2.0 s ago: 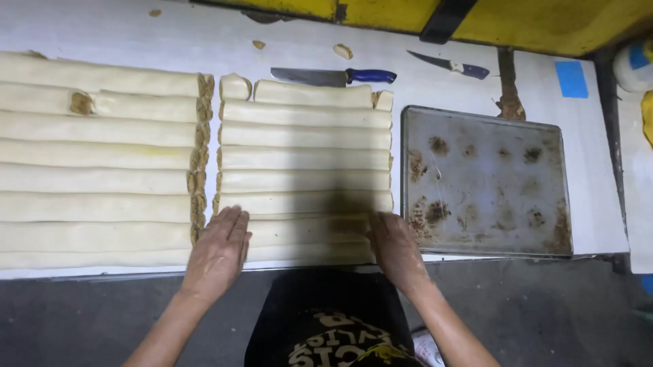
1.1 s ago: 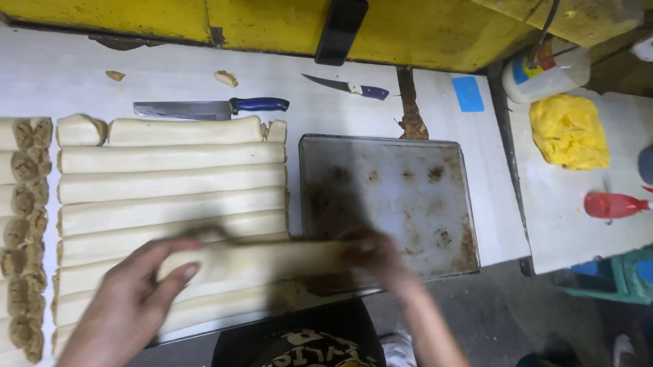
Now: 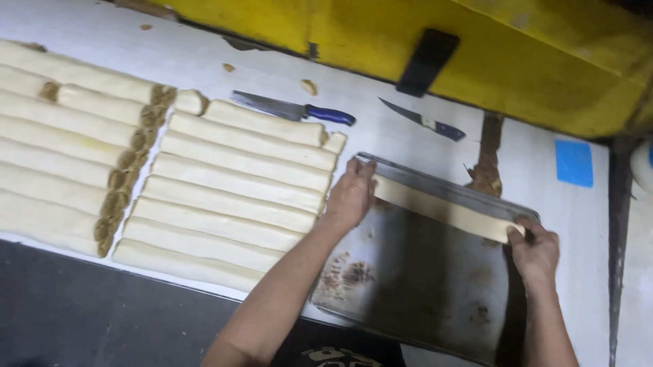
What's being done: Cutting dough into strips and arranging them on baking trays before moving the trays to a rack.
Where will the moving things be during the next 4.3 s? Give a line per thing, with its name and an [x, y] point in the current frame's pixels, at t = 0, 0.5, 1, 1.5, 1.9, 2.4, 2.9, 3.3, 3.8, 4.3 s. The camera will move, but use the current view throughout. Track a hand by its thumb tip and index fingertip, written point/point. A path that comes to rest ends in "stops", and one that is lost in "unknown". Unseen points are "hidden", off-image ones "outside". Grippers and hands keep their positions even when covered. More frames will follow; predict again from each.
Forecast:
long filled dough roll: [447, 211] [410, 213] stops
small knife with blue and white handle: [425, 121] [414, 121] [392, 159] [238, 113] [204, 91] [276, 109] [240, 115] [243, 124] [316, 147] [305, 171]
left hand: [375, 182]/[373, 162] [72, 234]/[71, 221] [58, 190]/[49, 168] [40, 211]/[29, 190] [74, 237]/[56, 217] [76, 236]/[59, 215] [75, 236]/[55, 217] [73, 235]/[57, 215] [60, 235]/[45, 215] [75, 232]/[58, 212]
right hand: [513, 229]/[519, 222] [409, 129]/[406, 115] [373, 152]/[376, 153] [190, 92]/[199, 85] [161, 82]/[163, 72] [241, 99]/[242, 92] [188, 113]/[193, 104] [207, 120]/[207, 109] [287, 146]/[294, 141] [273, 170]/[275, 161]

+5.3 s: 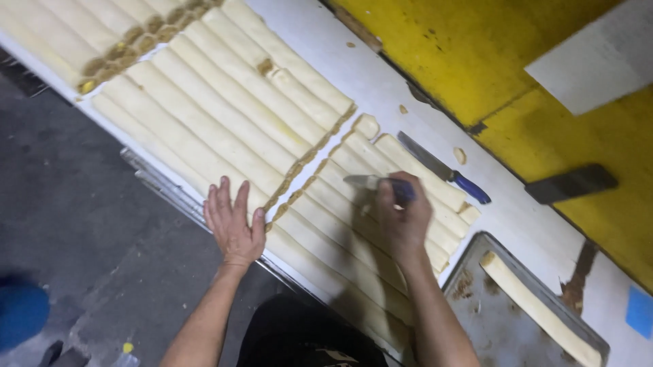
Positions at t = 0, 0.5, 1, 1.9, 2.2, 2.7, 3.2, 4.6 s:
small knife with blue and white handle: [375, 183] [436, 227] [479, 266] [374, 222] [345, 200] [371, 248] [424, 298] [305, 263]
left hand: [261, 208]/[248, 184] [265, 209]/[250, 181] [264, 209]/[251, 183] [260, 209]/[246, 184] [260, 209]/[246, 185] [258, 209]/[245, 183] [266, 214]/[248, 181] [215, 233]/[210, 205]
right hand: [384, 184]/[391, 175] [446, 227]/[451, 220] [491, 273]/[496, 265] [378, 229]/[383, 217] [350, 207]/[357, 194] [375, 258]/[376, 248] [434, 313]/[437, 301] [298, 275]/[311, 262]

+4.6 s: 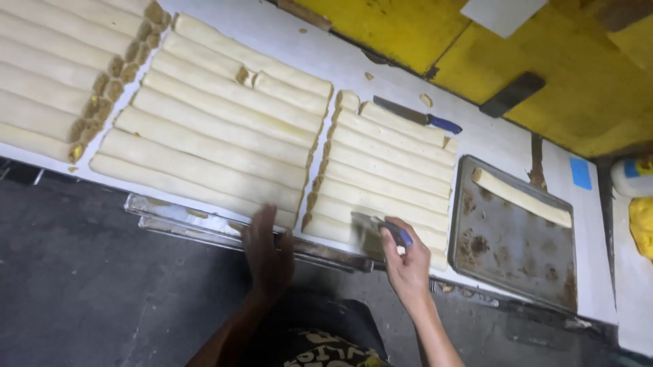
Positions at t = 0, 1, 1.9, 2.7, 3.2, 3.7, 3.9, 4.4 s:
shorter filled dough roll: [403, 125] [403, 125] [403, 125] [403, 125] [403, 125] [413, 123] [418, 121] [472, 147]
small knife with blue and white handle: [380, 224] [426, 260] [517, 218] [476, 110] stops
left hand: [287, 231]/[272, 209] [305, 192]/[297, 173] [330, 184]/[309, 168] [326, 179]/[304, 166] [397, 118]/[394, 109] [385, 109]/[379, 99] [393, 111]/[389, 98] [462, 127]/[464, 115]
right hand: [385, 234]/[385, 222] [448, 269]/[448, 261] [559, 230]/[539, 227] [475, 124]/[471, 121] [448, 123]/[447, 121] [444, 133]/[446, 123] [446, 134]/[449, 122] [502, 166]/[502, 155]

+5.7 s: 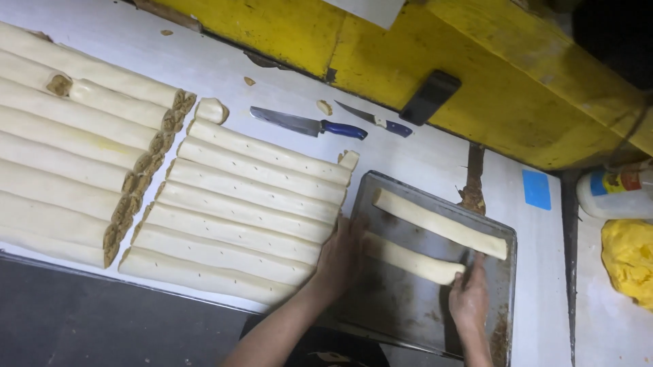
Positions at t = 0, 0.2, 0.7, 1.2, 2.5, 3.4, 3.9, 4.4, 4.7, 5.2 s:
small narrow dough piece: [349, 159] [349, 159] [346, 158] [422, 181] [475, 287] stops
rounded dough end piece: [211, 110] [211, 110] [211, 110] [211, 110] [211, 110] [308, 230] [451, 314] [482, 293] [498, 294] [496, 296]
left hand: [366, 239]/[366, 223] [365, 263]/[361, 238] [333, 243]/[344, 223] [301, 230]/[307, 221] [287, 219]/[271, 190] [314, 231]/[305, 193] [477, 312]/[482, 308] [434, 299]/[433, 279] [291, 234]/[297, 220] [208, 139]/[213, 123]
right hand: [459, 273]/[481, 251] [460, 269]/[484, 258] [351, 156]/[355, 146] [417, 182]/[433, 174] [385, 217]/[382, 207] [312, 236]/[311, 213] [457, 322]/[464, 310] [495, 296]/[497, 288] [510, 287]/[517, 270] [335, 183]/[339, 164]

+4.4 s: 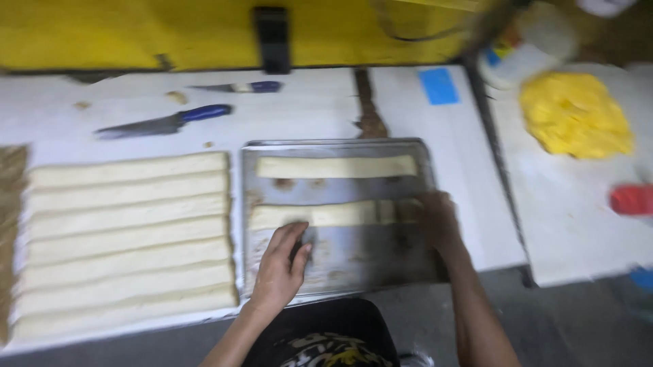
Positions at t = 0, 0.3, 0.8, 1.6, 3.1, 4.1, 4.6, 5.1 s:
metal baking tray: [342, 219] [342, 219] [342, 219] [342, 219] [340, 211] [312, 258] [154, 308] outside
long filled dough roll: [337, 166] [337, 166] [337, 166] [337, 166] [337, 166] [291, 233] [73, 302] outside
shorter filled dough roll: [313, 215] [313, 215] [313, 215] [313, 215] [313, 215] [271, 295] outside outside
long filled dough roll: [129, 170] [129, 170] [134, 169] [153, 182] [338, 264] outside outside outside
small narrow dough piece: [386, 211] [386, 211] [386, 211] [386, 211] [386, 211] [356, 286] [172, 321] outside
rounded dough end piece: [410, 210] [411, 207] [411, 209] [411, 209] [411, 209] [370, 295] [170, 333] outside
left hand: [306, 245]/[306, 225] [125, 244]/[133, 227] [50, 179]/[54, 160] [54, 192]/[65, 177] [245, 256]/[245, 248] [187, 306]/[211, 297] outside outside
right hand: [417, 209]/[417, 200] [410, 197]/[414, 177] [211, 167]/[212, 146] [240, 173]/[240, 158] [440, 237]/[443, 232] unknown

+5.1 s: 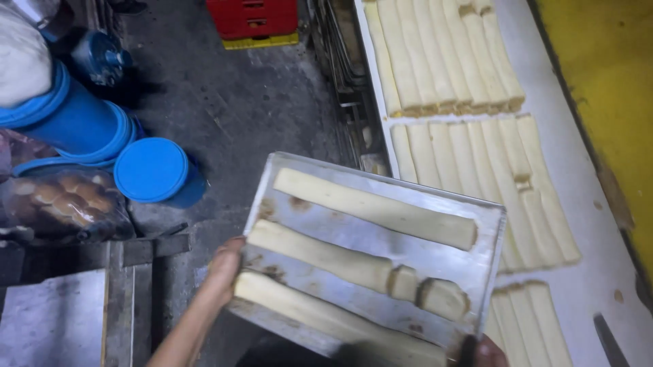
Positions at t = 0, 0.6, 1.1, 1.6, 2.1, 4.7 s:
metal baking tray: [367, 265] [235, 119] [285, 115] [331, 109] [357, 95] hidden
long filled dough roll: [374, 208] [236, 80] [285, 93] [329, 90] [354, 77] hidden
shorter filled dough roll: [319, 254] [212, 109] [268, 115] [317, 112] [350, 97] hidden
long filled dough roll: [337, 321] [222, 130] [276, 125] [324, 120] [350, 101] hidden
small narrow dough piece: [403, 282] [270, 129] [312, 125] [356, 112] hidden hidden
rounded dough end piece: [443, 299] [287, 122] [321, 117] [364, 102] hidden hidden
left hand: [243, 242]/[256, 240] [166, 111]/[170, 114] [233, 111]/[236, 117] [285, 123]/[291, 129] [327, 109]/[331, 113] [465, 260]/[484, 250]
right hand: [477, 344]/[461, 330] [308, 140]/[308, 143] [338, 132]/[341, 137] [348, 133]/[356, 132] [313, 157]/[322, 159] unknown

